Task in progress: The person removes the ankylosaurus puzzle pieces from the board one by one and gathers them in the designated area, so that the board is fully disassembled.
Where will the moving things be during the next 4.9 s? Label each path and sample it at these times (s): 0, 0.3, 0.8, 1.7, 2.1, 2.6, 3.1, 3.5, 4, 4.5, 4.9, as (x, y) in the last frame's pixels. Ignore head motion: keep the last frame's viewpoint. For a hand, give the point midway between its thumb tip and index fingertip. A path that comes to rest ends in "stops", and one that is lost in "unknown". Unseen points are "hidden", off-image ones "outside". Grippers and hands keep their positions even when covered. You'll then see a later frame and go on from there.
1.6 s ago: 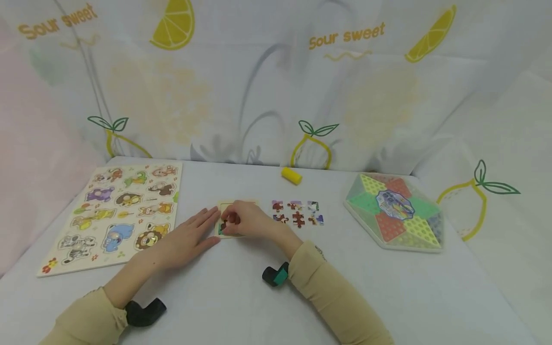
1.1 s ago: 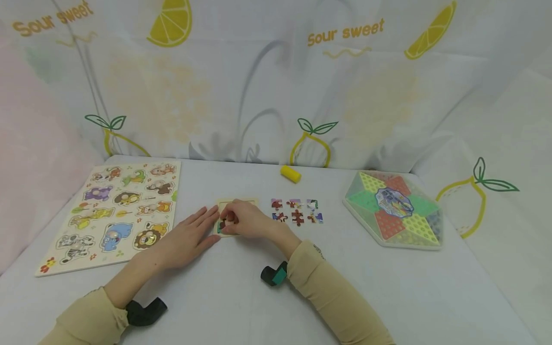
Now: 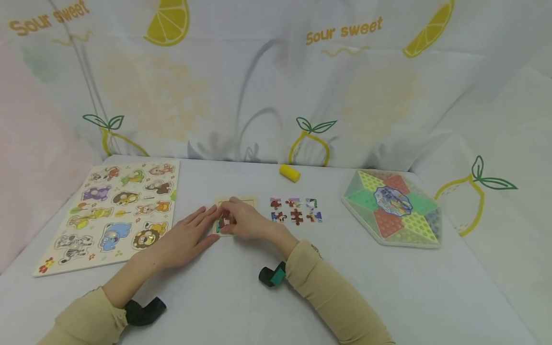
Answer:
green and brown corner puzzle piece: (221, 225) (222, 224) (225, 224) (258, 215) (285, 225) (279, 232) (278, 235) stops
right hand: (213, 226) (215, 225) (219, 221) (252, 216) (278, 222) (275, 229) (276, 235) (278, 236) (278, 236) (250, 212) (231, 219)

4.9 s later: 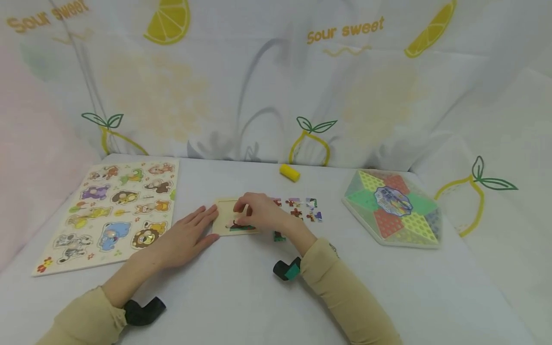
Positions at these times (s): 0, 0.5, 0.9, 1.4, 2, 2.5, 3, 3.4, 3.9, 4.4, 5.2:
brown and green edge puzzle piece: (237, 226) (236, 225) (237, 225) (237, 225) (235, 227) (236, 225) (236, 226) (239, 229) (246, 226) (299, 217) (299, 232)
right hand: (231, 219) (226, 228) (227, 229) (227, 230) (228, 230) (227, 230) (229, 223) (231, 224) (240, 220) (293, 213) (300, 229)

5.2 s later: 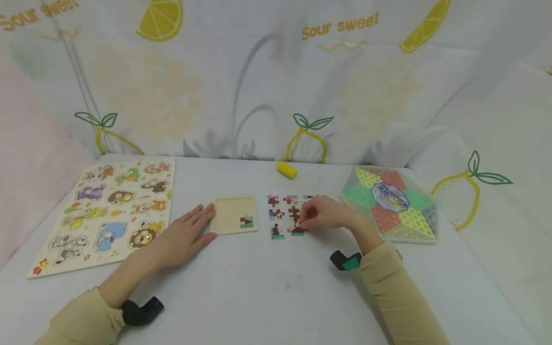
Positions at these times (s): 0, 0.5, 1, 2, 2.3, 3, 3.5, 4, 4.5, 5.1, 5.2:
right hand: (297, 226) (295, 228) (296, 228) (297, 232) (296, 233) (263, 208) (242, 219) (237, 225) stops

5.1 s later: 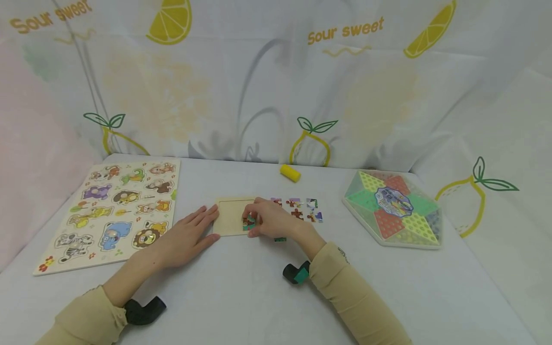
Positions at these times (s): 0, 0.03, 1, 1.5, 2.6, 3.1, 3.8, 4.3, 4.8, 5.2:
green and brown corner puzzle piece: (248, 223) (248, 223) (250, 223) (261, 221) (320, 229) stops
right hand: (240, 228) (240, 228) (240, 228) (253, 223) (312, 231) stops

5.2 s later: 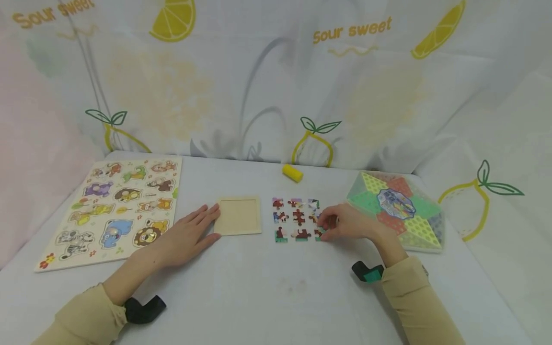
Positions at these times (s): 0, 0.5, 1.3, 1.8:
right hand: (315, 235) (315, 235) (330, 215) (327, 216)

